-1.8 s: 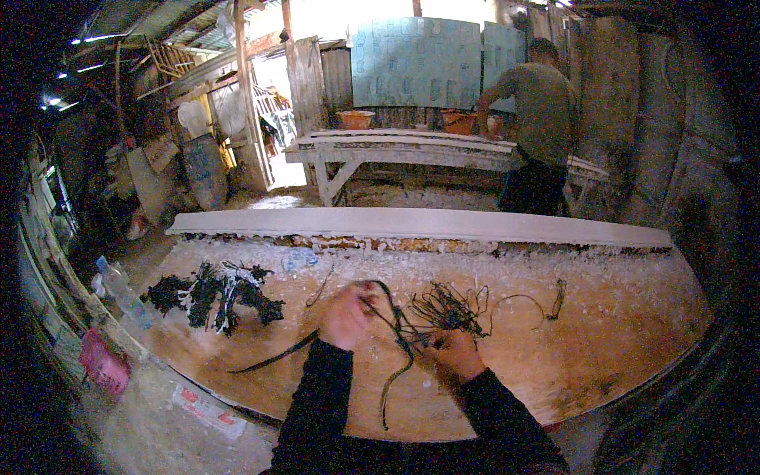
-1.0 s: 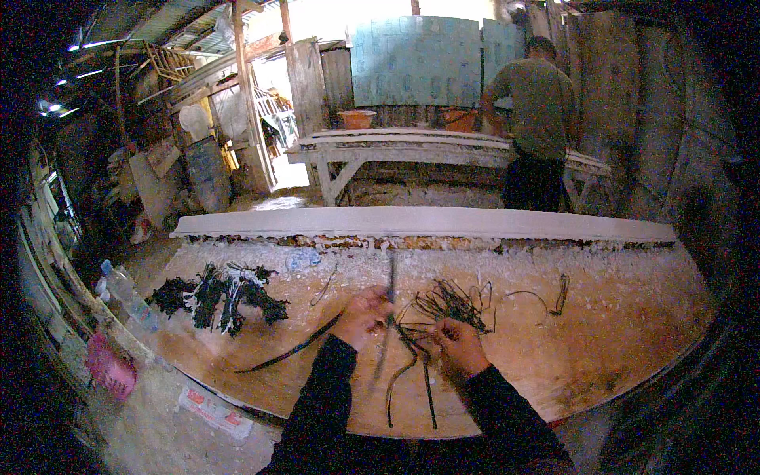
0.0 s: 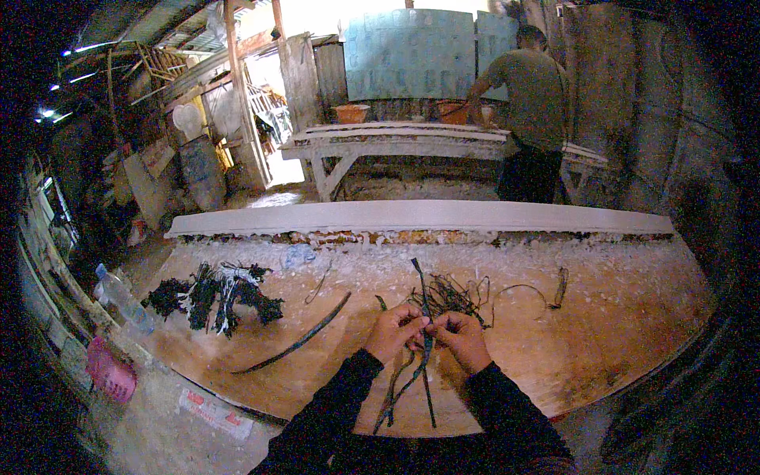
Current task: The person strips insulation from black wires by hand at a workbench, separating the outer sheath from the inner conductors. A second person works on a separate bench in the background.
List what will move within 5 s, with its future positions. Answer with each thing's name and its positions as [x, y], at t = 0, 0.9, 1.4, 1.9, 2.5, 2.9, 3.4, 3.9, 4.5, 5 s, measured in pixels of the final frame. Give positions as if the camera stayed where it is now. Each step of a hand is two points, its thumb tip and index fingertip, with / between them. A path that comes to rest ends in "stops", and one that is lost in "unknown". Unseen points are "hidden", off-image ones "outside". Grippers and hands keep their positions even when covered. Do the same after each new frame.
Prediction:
black insulated wire strip: [427, 332] [436, 336] [420, 326] [429, 324] [410, 317] [413, 317] [435, 323] [451, 309] [459, 288] [414, 291]
left hand: [426, 320]/[421, 324] [438, 340]/[434, 340] [422, 315]/[418, 316] [427, 322]/[425, 323] [406, 301]/[402, 304] [407, 301]/[405, 302] [432, 336]/[428, 329] [432, 339]/[425, 333] [388, 297]/[393, 292] [330, 276]/[332, 268]
right hand: [432, 328]/[432, 329] [450, 310]/[449, 315] [425, 333]/[426, 331] [433, 326]/[434, 329] [421, 338]/[422, 342] [422, 339]/[422, 341] [440, 317]/[442, 319] [463, 304]/[472, 291] [492, 288]/[497, 284] [468, 303]/[471, 304]

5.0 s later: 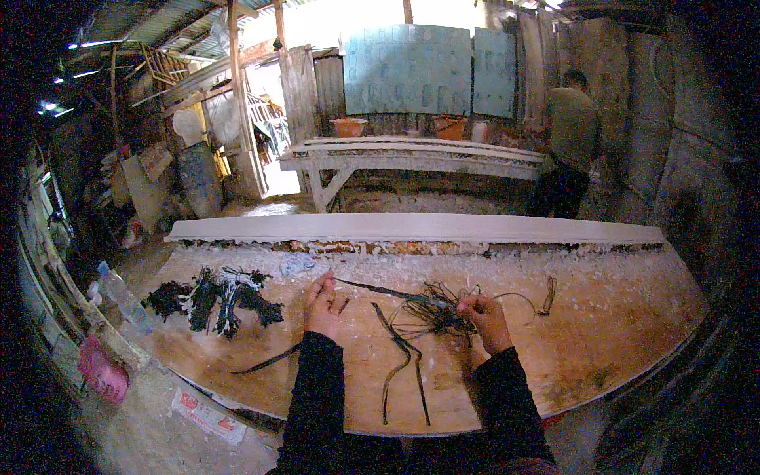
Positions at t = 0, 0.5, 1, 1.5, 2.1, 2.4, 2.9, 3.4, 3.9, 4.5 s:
black insulated wire strip: [410, 297] [393, 304] [428, 289] [400, 271] [410, 284] [418, 284] [418, 283] [419, 282] [418, 280] [396, 290]
left hand: [330, 282]/[332, 274] [314, 279]/[314, 273] [354, 302]/[356, 297] [415, 321]/[415, 322] [419, 318]/[406, 311] [530, 450]/[538, 404] outside/[567, 435] outside/[572, 444] [485, 387]/[482, 375] [417, 327]/[418, 329]
right hand: [461, 309]/[463, 309] [448, 322]/[449, 319] [502, 288]/[496, 289] [444, 314]/[443, 316] [431, 326]/[436, 325] [432, 325]/[440, 323] [433, 321]/[439, 323] [432, 321]/[439, 323] [432, 324]/[439, 321] [424, 334]/[425, 331]

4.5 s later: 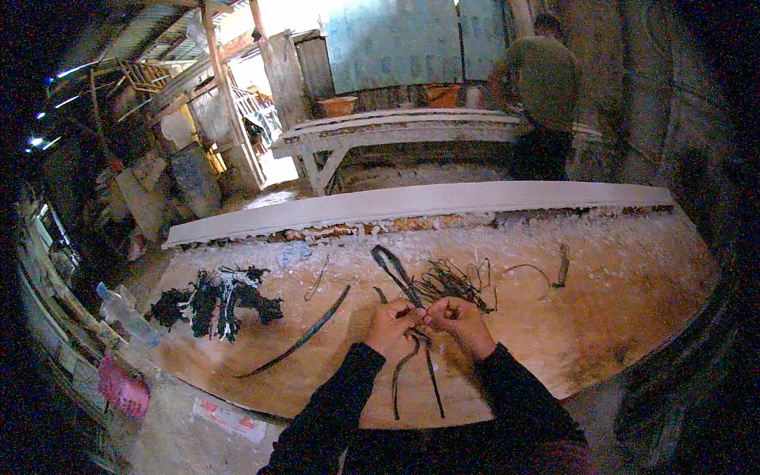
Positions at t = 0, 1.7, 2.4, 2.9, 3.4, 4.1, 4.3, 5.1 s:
black insulated wire strip: [398, 273] [384, 286] [381, 282] [414, 283] [410, 273] [442, 281] [439, 294] [424, 310]

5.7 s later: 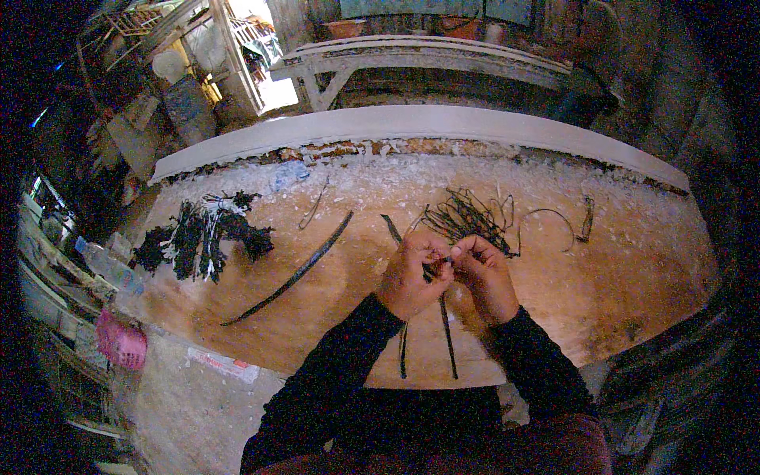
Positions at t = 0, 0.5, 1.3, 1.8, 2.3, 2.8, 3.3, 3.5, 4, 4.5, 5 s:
left hand: [447, 267]/[436, 242] [450, 255]/[424, 228] [447, 258]/[429, 228] [443, 255]/[437, 238] [436, 245]/[433, 243] [445, 260]/[432, 236] [442, 263]/[444, 249] [444, 260]/[441, 242] [443, 258]/[430, 232] [438, 253]/[429, 245] [431, 250]/[426, 242]
right hand: [458, 250]/[459, 254] [462, 245]/[463, 248] [467, 245]/[466, 243] [459, 251]/[461, 250] [459, 254]/[459, 252] [459, 246]/[463, 247] [458, 248]/[458, 250] [460, 251]/[456, 252] [452, 257]/[452, 249] [448, 255]/[450, 252] [451, 255]/[442, 250]

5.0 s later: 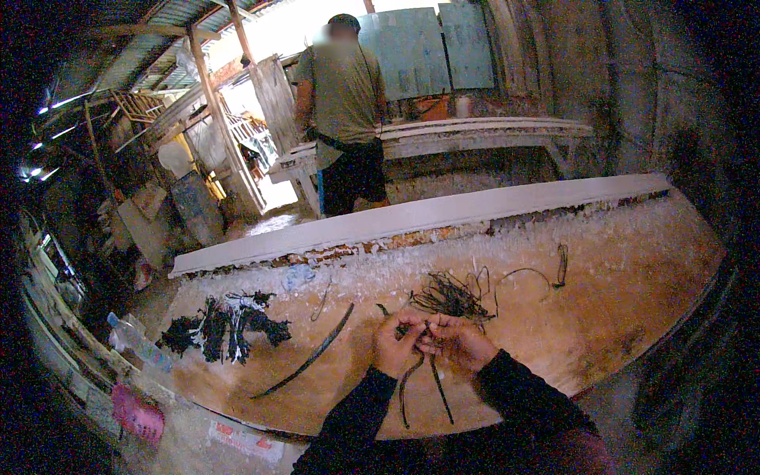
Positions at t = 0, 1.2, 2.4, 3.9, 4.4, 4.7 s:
left hand: [420, 325]/[414, 320] [424, 331]/[430, 324] [431, 339]/[428, 334] [416, 325]/[417, 314] [421, 324]/[421, 321] [413, 321]/[413, 318]
right hand: [432, 326]/[426, 324] [431, 331]/[426, 326] [433, 344]/[434, 332] [434, 327]/[437, 313] [429, 334]/[428, 327] [425, 332]/[426, 329]

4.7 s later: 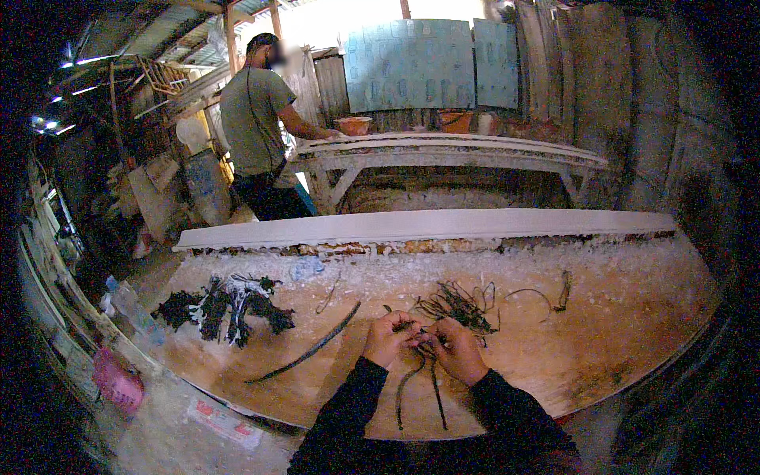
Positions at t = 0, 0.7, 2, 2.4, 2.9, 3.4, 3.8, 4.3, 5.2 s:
black insulated wire strip: [422, 334] [440, 331] [450, 324] [418, 308] [424, 316] [447, 318] [402, 325] [441, 322] [404, 331]
left hand: [418, 325]/[418, 323] [437, 344]/[437, 316] [445, 343]/[438, 339] [406, 296]/[403, 294] [415, 313]/[414, 308] [430, 328]/[424, 330] [400, 304]/[398, 303] [431, 331]/[432, 327] [398, 304]/[396, 303]
right hand: [430, 338]/[431, 334] [444, 327]/[448, 322] [474, 311]/[467, 302] [435, 325]/[436, 320] [437, 331]/[439, 326] [463, 303]/[463, 295] [414, 353]/[410, 346] [448, 317]/[456, 318] [424, 357]/[416, 348]

